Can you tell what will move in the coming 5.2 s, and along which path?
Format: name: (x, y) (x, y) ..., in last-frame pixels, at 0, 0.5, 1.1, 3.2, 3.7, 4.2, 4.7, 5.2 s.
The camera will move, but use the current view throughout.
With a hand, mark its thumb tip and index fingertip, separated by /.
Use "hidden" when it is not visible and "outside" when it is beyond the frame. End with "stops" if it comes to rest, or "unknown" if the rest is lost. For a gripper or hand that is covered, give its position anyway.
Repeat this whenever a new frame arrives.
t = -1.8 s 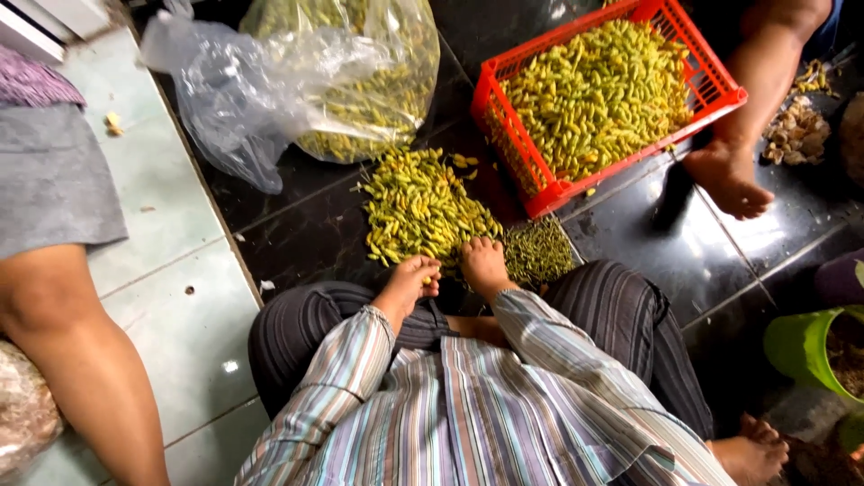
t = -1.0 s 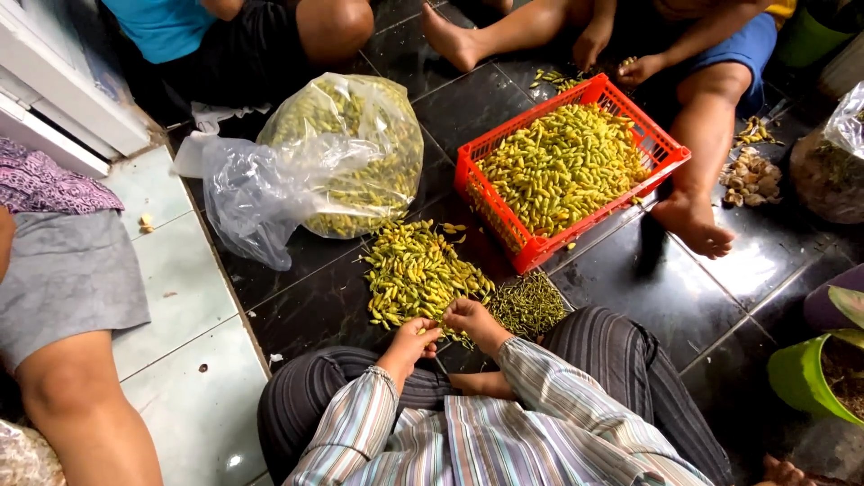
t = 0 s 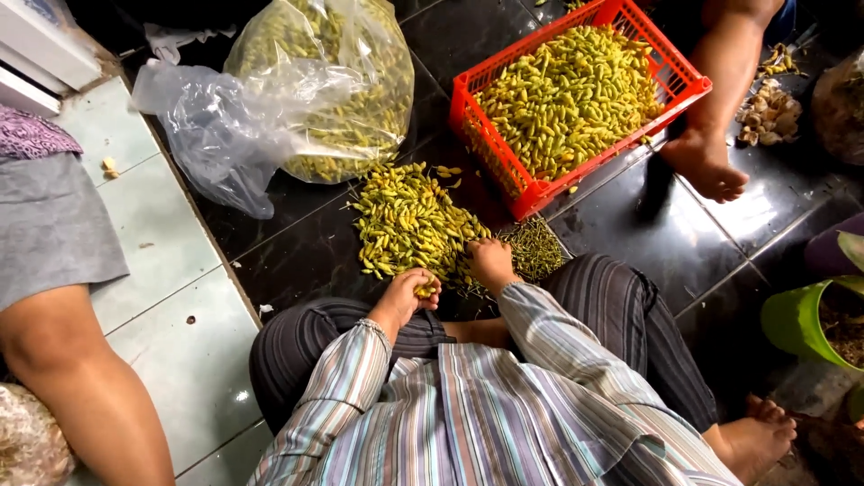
right hand: (467, 260)/(470, 253) (463, 250)/(468, 251) (452, 268)/(445, 265) (445, 245)/(447, 250) unknown

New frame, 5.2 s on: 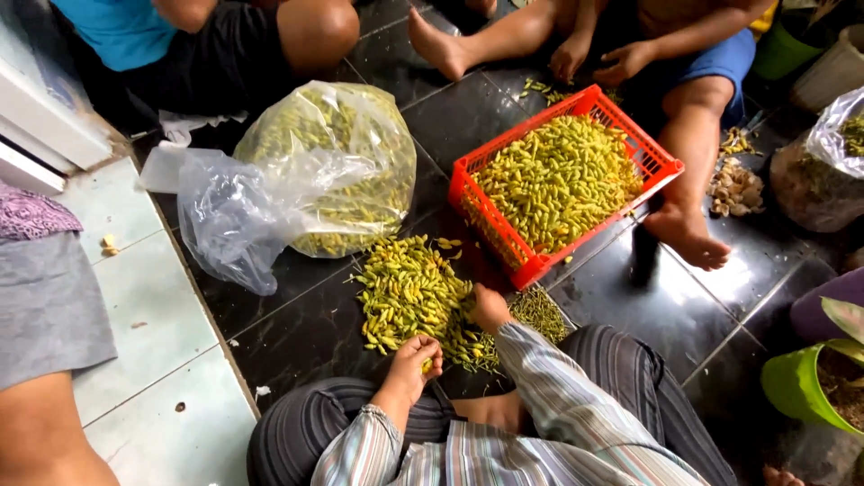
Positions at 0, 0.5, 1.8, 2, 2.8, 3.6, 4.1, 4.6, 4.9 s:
right hand: (470, 306)/(475, 297) (459, 347)/(458, 341) (478, 342)/(479, 334) (460, 345)/(461, 340) (448, 349)/(453, 353) (462, 346)/(465, 335) (458, 353)/(457, 351) (448, 350)/(444, 344) (446, 349)/(441, 339)

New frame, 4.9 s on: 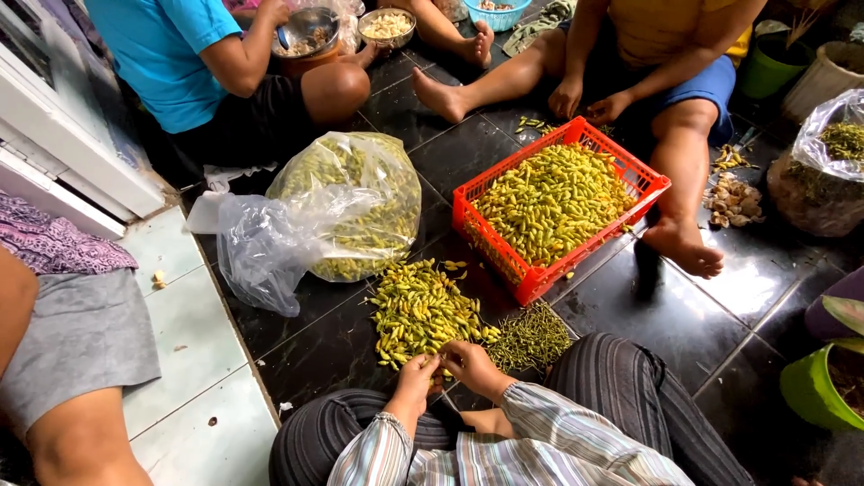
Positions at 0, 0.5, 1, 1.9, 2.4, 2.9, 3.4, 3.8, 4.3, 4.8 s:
handful of green chili peppers: (433, 378) (432, 383) (422, 364) (428, 382) (430, 376) (434, 376) (425, 366) (427, 375) (430, 372) (434, 368)
right hand: (445, 366)/(439, 356) (441, 367)/(438, 360) (446, 351)/(439, 331) (467, 371)/(472, 368) (457, 359)/(457, 361) (447, 361)/(453, 367) (479, 348)/(487, 340) (471, 371)/(473, 374) (464, 343)/(465, 344) (439, 353)/(440, 356)

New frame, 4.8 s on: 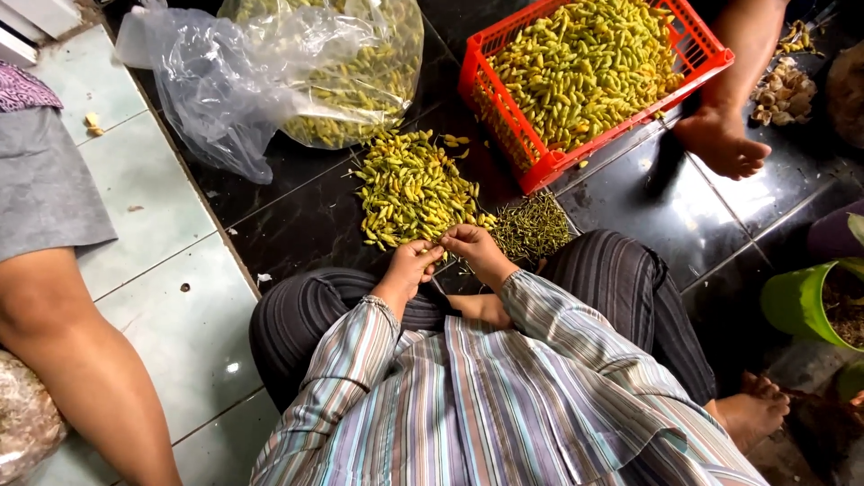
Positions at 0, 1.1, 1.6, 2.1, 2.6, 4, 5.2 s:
right hand: (440, 240)/(441, 243) (473, 251)/(477, 242) (450, 240)/(455, 248) (439, 239)/(456, 251) (486, 244)/(482, 243) (447, 246)/(456, 251) (475, 223)/(479, 219)

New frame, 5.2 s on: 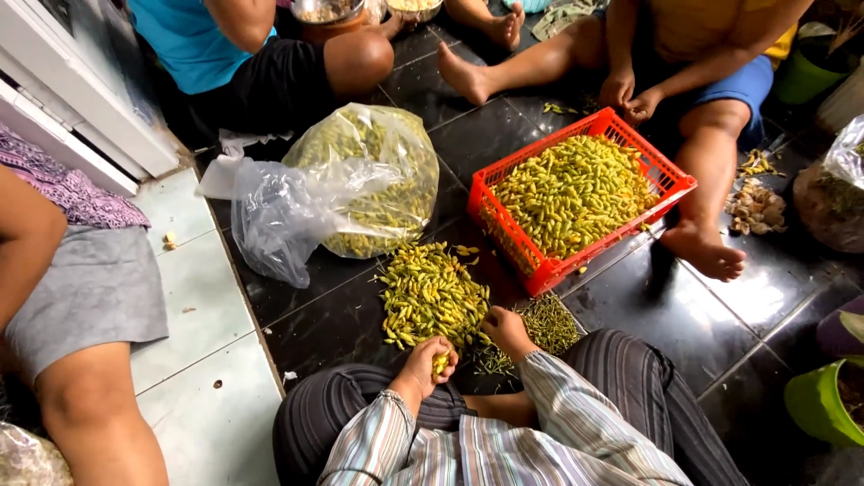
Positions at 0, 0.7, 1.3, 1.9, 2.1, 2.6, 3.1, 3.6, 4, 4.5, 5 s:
handful of green chili peppers: (440, 362) (447, 359) (445, 350) (441, 361) (440, 360) (436, 355) (468, 305) hidden hidden hidden hidden
left hand: (445, 343)/(445, 348) (458, 340)/(459, 348) (458, 342)/(454, 349) (452, 345)/(448, 349) (452, 345)/(448, 349) (448, 340)/(446, 344) (479, 285)/(478, 294) (498, 203)/(499, 213) (411, 319)/(407, 323) (431, 311)/(430, 315) (449, 335)/(442, 331)
right hand: (481, 324)/(485, 321) (468, 343)/(466, 339) (472, 337)/(472, 337) (533, 332)/(535, 332) (527, 331)/(531, 335) (509, 329)/(510, 328) (490, 330)/(503, 325) (496, 327)/(501, 326) (490, 318)/(491, 316) (473, 301)/(471, 297) (452, 327)/(453, 321)

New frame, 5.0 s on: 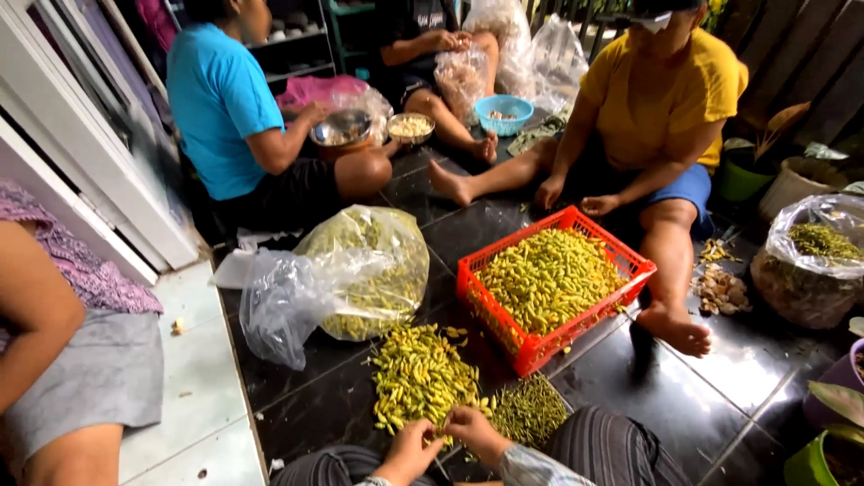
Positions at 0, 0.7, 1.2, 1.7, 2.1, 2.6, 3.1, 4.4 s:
small handful of green chili peppers: (439, 435) (439, 441) (441, 447) (414, 458) (421, 456) (422, 440) stops
left hand: (441, 441)/(433, 437) (439, 454)/(442, 449) (443, 454)/(440, 455) (416, 455)/(424, 447) (422, 451)/(431, 449) (429, 441)/(429, 431) (428, 436)/(429, 439) (427, 431)/(427, 438)
right hand: (444, 433)/(445, 425) (442, 443)/(442, 440) (452, 431)/(457, 434) (484, 423)/(494, 420) (482, 421)/(488, 409) (444, 437)/(446, 435) (435, 432)/(435, 432) (434, 429)/(437, 429)

